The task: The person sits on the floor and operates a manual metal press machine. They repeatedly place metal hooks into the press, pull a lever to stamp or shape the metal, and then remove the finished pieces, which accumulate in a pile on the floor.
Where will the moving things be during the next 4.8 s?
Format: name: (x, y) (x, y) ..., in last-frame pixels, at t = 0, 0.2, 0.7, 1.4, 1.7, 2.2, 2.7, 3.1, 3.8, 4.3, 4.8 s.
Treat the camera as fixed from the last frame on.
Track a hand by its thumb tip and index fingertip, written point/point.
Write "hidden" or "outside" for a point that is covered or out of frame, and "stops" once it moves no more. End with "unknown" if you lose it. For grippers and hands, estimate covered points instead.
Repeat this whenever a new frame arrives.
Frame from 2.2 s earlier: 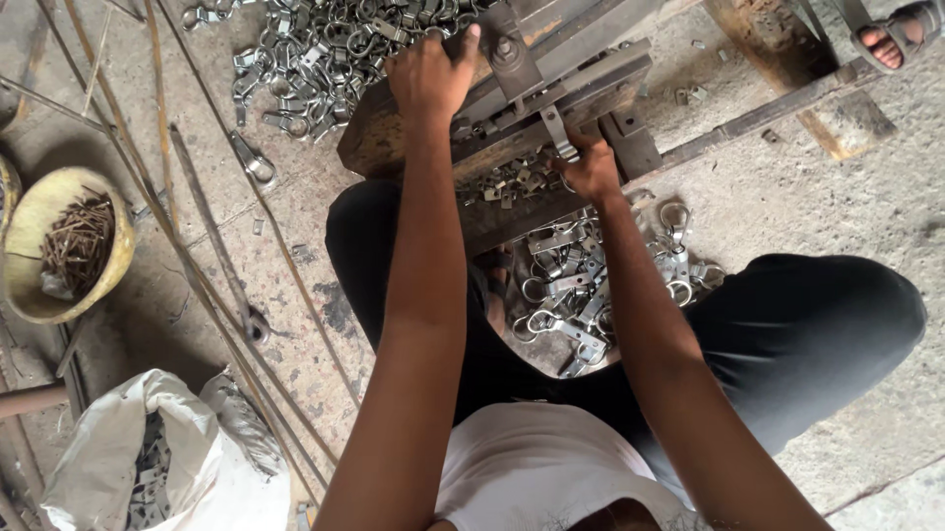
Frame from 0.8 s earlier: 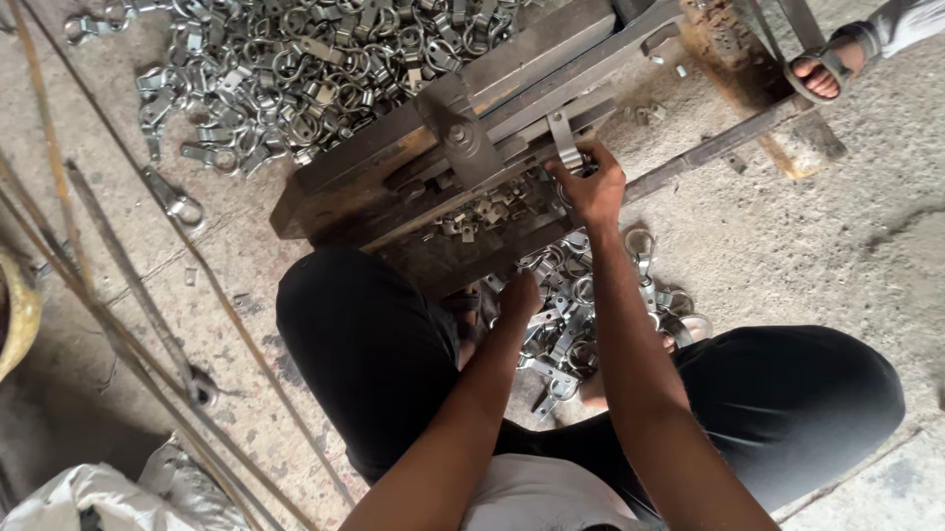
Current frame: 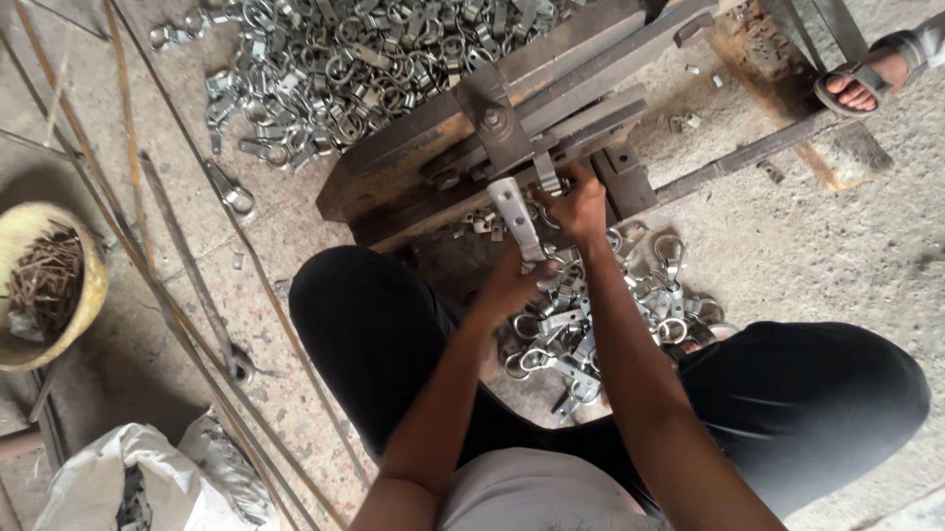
metal hook with ring and flat strap: (520, 226) (536, 238) (572, 251) (590, 169) (579, 165) (580, 161) (564, 182) (575, 189) (580, 187) (572, 191) (563, 193)
left hand: (556, 260)/(550, 251) (572, 271)/(565, 262) (585, 261)/(574, 262) (591, 198)/(599, 191) (582, 201)/(588, 187) (574, 184)/(591, 177) (566, 190)/(577, 187) (568, 185)/(574, 188) (586, 182)/(586, 196) (573, 189)/(575, 190) (558, 189)/(564, 192)
right hand: (535, 193)/(557, 171) (536, 190)/(556, 169) (566, 192)/(578, 176) (592, 189)/(598, 149) (574, 196)/(593, 162) (578, 183)/(591, 156) (576, 181)/(576, 161) (592, 272)/(631, 243) (690, 219)/(698, 217) (598, 286)/(606, 297) (630, 262)/(629, 275)

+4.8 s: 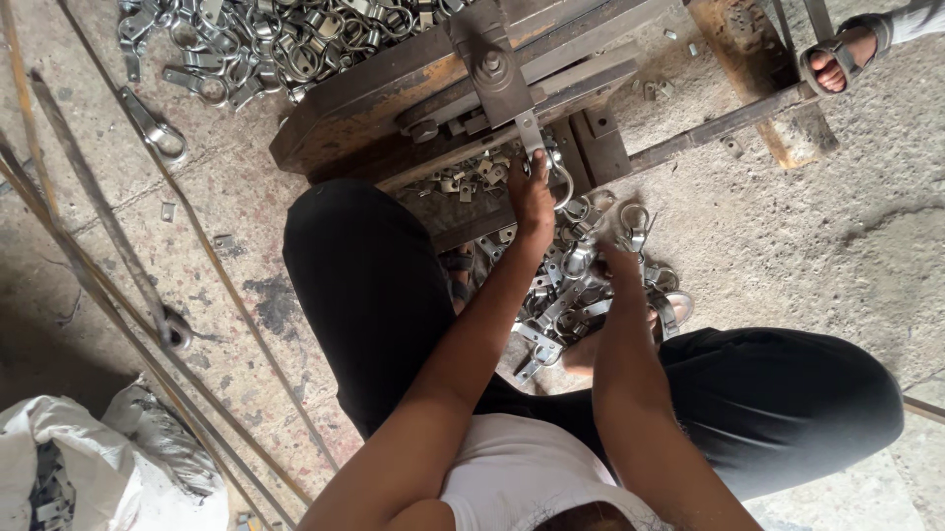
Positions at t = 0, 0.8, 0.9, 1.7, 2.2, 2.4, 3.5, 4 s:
metal hook with ring and flat strap: (540, 153) (570, 124) (580, 124) (548, 136) (550, 133) (552, 131) hidden hidden
metal hook with ring and flat strap: (595, 240) (617, 165) (628, 168) (602, 153) (601, 151) (603, 150) (565, 127) (539, 139)
left hand: (537, 148)/(540, 152) (580, 140)/(579, 138) (583, 140)/(583, 134) (541, 127)/(546, 122) (541, 127)/(542, 120) (552, 127)/(545, 122) (539, 205)/(528, 206) (550, 150)/(547, 140)
right hand: (597, 228)/(595, 242) (600, 178)/(608, 159) (602, 180)/(612, 163) (571, 181)/(583, 161) (570, 178)/(579, 156) (578, 178)/(588, 154) (547, 167)/(577, 118) (537, 163)/(549, 118)

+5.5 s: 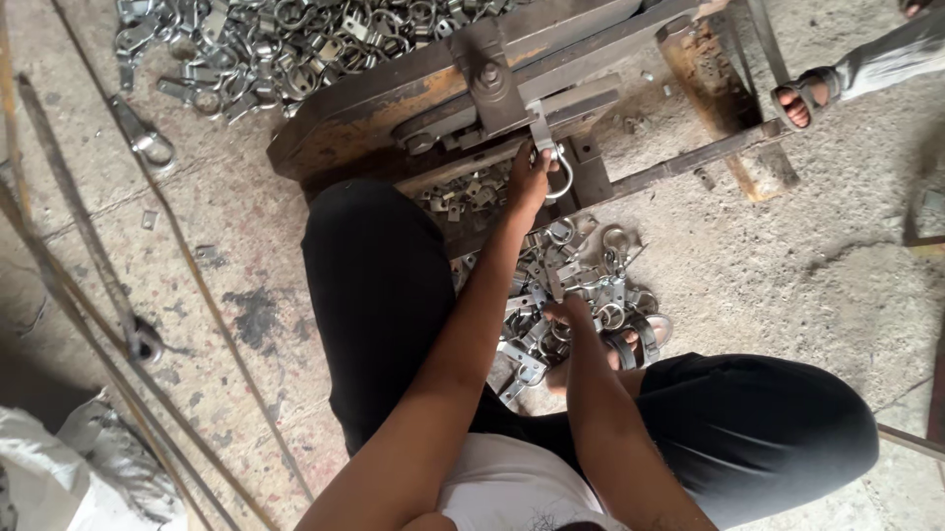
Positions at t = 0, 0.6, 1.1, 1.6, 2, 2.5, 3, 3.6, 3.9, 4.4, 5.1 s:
metal hook with ring and flat strap: (549, 149) (535, 158) (539, 159) (610, 151) hidden hidden hidden hidden hidden hidden hidden
metal hook with ring and flat strap: hidden hidden (602, 218) (606, 230) (561, 156) (549, 152) (526, 164) (533, 178) (548, 170) (553, 150) (539, 160)
left hand: (553, 145)/(551, 137) (538, 141)/(538, 138) (538, 139)/(539, 141) (611, 190)/(585, 145) (561, 181)/(548, 183) (526, 171)/(523, 176) (537, 176)/(535, 168) (542, 182)/(539, 177) (558, 188)/(553, 183) (564, 158)/(562, 150) (540, 148)/(538, 142)
right hand: (536, 307)/(551, 310) (545, 284)/(552, 291) (578, 224)/(587, 223) (609, 216)/(616, 215) (541, 183)/(562, 156) (531, 178)/(549, 156) (518, 187)/(535, 151) (529, 279)/(539, 263) (549, 251)/(545, 248) (525, 280)/(525, 277) (519, 291)/(525, 289)

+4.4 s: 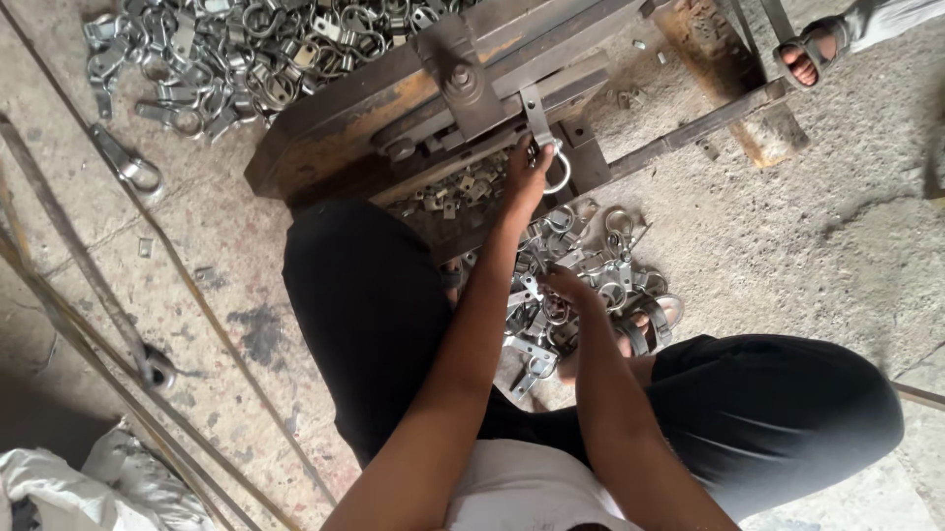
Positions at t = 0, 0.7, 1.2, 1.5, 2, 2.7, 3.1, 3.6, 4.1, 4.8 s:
metal hook with ring and flat strap: (543, 136) (529, 148) (530, 147) (528, 171) hidden hidden hidden hidden hidden hidden
metal hook with ring and flat strap: hidden hidden (607, 222) (586, 239) (553, 135) (525, 148) (516, 150) (529, 165) (544, 147) (527, 149)
left hand: (555, 143)/(552, 135) (528, 136)/(527, 129) (533, 133)/(532, 128) (546, 183)/(533, 182) (551, 179)/(553, 159) (508, 154)/(508, 160) (532, 166)/(524, 160) (536, 167)/(531, 166) (554, 164)/(536, 150) (527, 136)/(522, 128)
right hand: (527, 271)/(527, 268) (522, 282)/(529, 280) (611, 198)/(601, 186) (569, 222)/(585, 221) (537, 182)/(560, 141) (513, 178)/(535, 134) (516, 179)/(526, 136) (526, 261)/(528, 257) (569, 218)/(563, 214) (512, 288)/(511, 291)

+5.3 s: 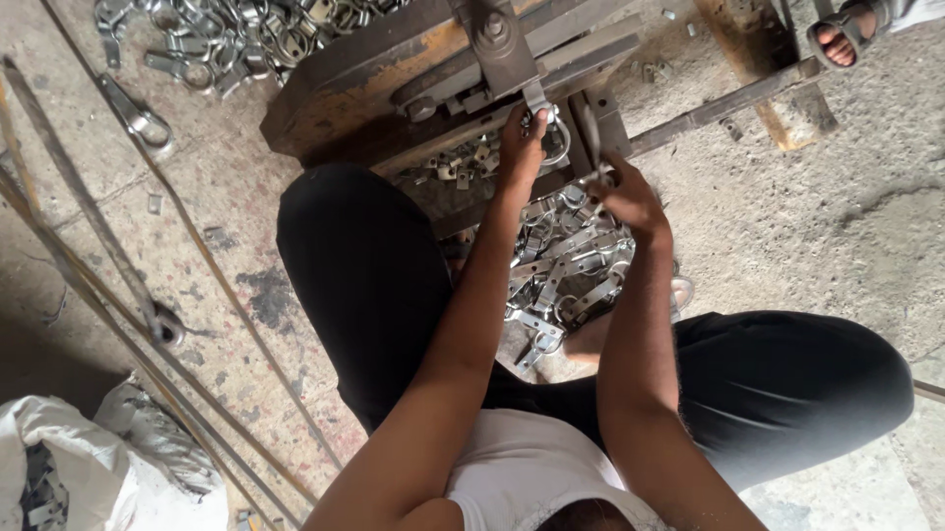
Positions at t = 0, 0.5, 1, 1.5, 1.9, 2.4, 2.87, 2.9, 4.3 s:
metal hook with ring and flat strap: (595, 150) (610, 191) (609, 137) (563, 105) (534, 117) (547, 135) (554, 123) (557, 121) (548, 120)
left hand: (546, 105)/(546, 103) (549, 114)/(532, 118) (593, 140)/(545, 37) (541, 141)/(526, 164) (540, 136)/(539, 138) (554, 136)/(552, 133) (565, 142)/(557, 133) (566, 140)/(560, 132) (549, 107)/(546, 104)
right hand: (582, 188)/(588, 168) (619, 170)/(615, 174) (582, 161)/(606, 144) (547, 145)/(578, 114) (534, 148)/(550, 111) (600, 164)/(619, 161) (529, 258)/(573, 235) (530, 258)/(566, 239) (620, 186)/(609, 193)

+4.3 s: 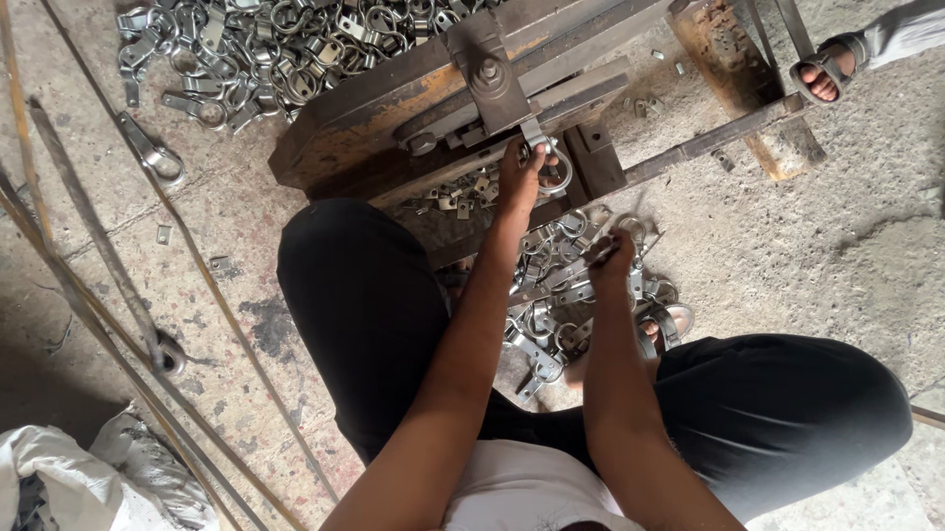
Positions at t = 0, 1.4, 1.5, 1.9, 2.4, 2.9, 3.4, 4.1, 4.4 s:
metal hook with ring and flat strap: (602, 251) (563, 143) (563, 139) (539, 152) (544, 166) (547, 164) (564, 148) (542, 152) (541, 153)
metal hook with ring and flat strap: hidden hidden hidden hidden hidden hidden hidden (565, 255) (583, 234)
left hand: (544, 140)/(542, 138) (557, 177)/(554, 181) (538, 168)/(537, 172) (541, 159)/(538, 156) (553, 172)/(548, 166) (562, 180)/(549, 166) (576, 166)/(558, 147) (546, 144)/(541, 135) (547, 144)/(543, 141)
right hand: (616, 214)/(605, 221) (547, 174)/(575, 137) (544, 174)/(577, 133) (534, 184)/(549, 132) (570, 188)/(575, 148) (480, 278)/(494, 253) (490, 274)/(499, 261) (567, 227)/(558, 239) (567, 221)/(573, 220)

